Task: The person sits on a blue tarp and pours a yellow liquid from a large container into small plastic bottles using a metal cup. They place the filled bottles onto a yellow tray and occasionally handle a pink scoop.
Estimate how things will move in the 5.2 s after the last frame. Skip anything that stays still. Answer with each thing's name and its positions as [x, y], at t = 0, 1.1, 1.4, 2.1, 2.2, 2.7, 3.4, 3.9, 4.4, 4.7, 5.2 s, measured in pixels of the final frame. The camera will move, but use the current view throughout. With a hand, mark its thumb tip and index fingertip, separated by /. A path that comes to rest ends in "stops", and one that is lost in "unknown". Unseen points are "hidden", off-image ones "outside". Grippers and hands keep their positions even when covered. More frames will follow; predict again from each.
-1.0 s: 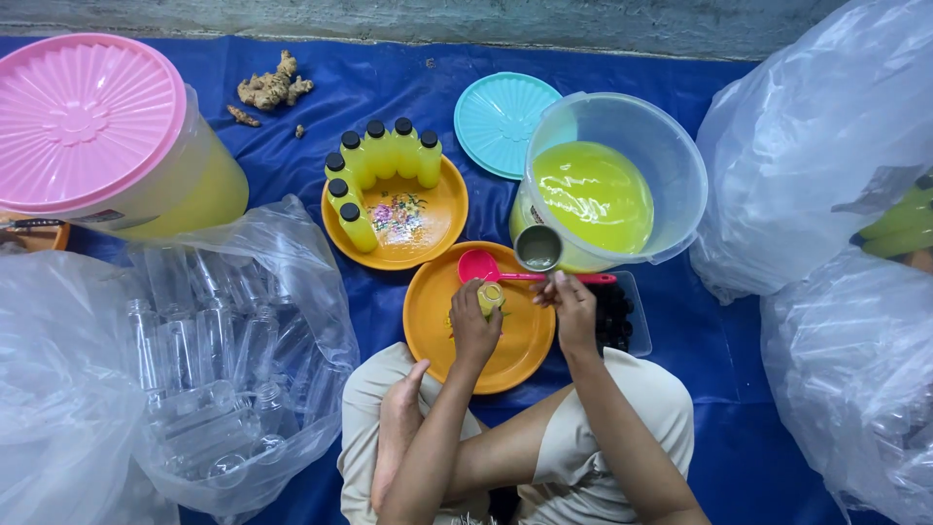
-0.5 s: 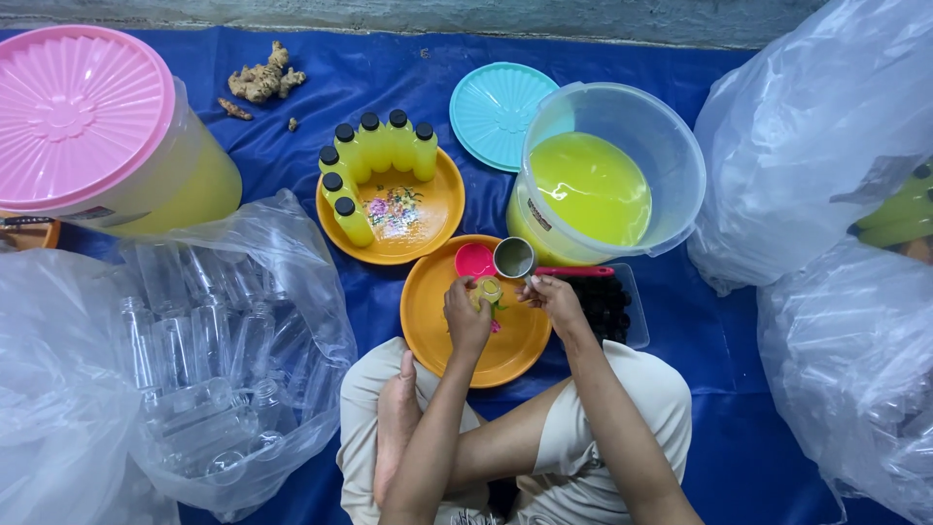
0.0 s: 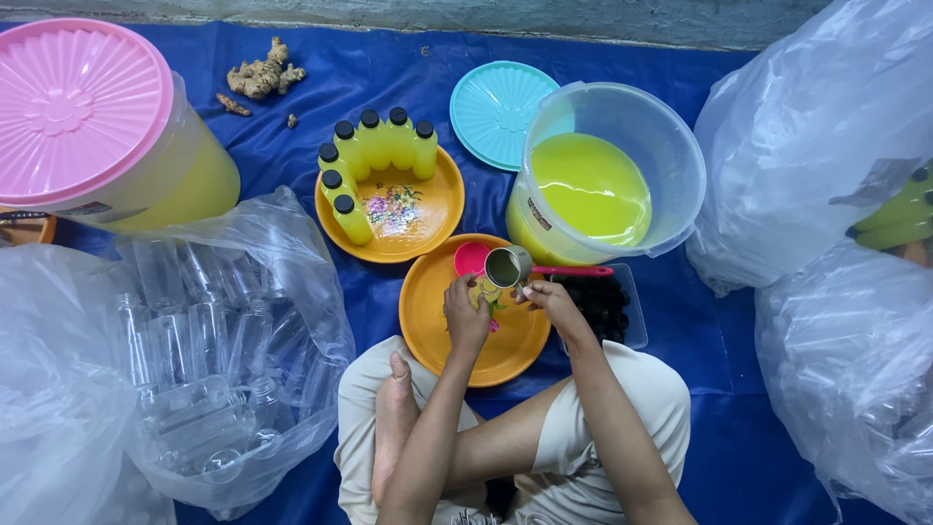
metal cup with handle: [506, 267] [508, 271] [508, 271] [507, 273] [506, 272] [502, 272] [501, 262] [483, 257] [557, 263] [630, 188] [604, 194]
small uncapped plastic bottle of yellow liquid: [484, 293] [484, 293] [483, 293] [482, 291] [481, 291] [481, 293] [496, 301] [492, 334] [490, 340] [499, 340] [509, 309]
left hand: [480, 298]/[475, 277] [481, 297]/[477, 279] [481, 296]/[477, 278] [482, 296]/[478, 279] [481, 296]/[479, 279] [483, 296]/[479, 279] [470, 296]/[465, 279] [463, 312]/[460, 294] [506, 412]/[503, 401] [503, 339]/[499, 327] [487, 303]/[462, 275]
right hand: [522, 287]/[520, 301] [516, 298]/[513, 299] [514, 298]/[513, 299] [512, 300]/[513, 300] [512, 299]/[513, 300] [512, 299]/[512, 299] [515, 290]/[513, 297] [521, 277]/[507, 295] [609, 298]/[580, 317] [668, 215]/[645, 232] [605, 195]/[603, 200]

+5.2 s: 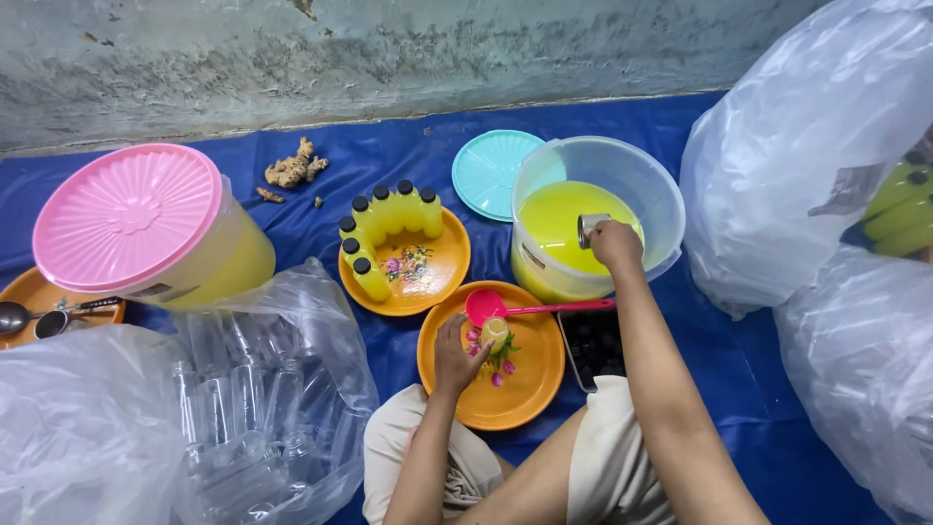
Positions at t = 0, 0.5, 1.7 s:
metal cup with handle: [592, 230] [559, 230] [496, 296]
small uncapped plastic bottle of yellow liquid: [494, 334] [486, 329] [475, 327]
right hand: [592, 231]/[593, 236] [583, 225]/[576, 242] [510, 315]/[507, 328]

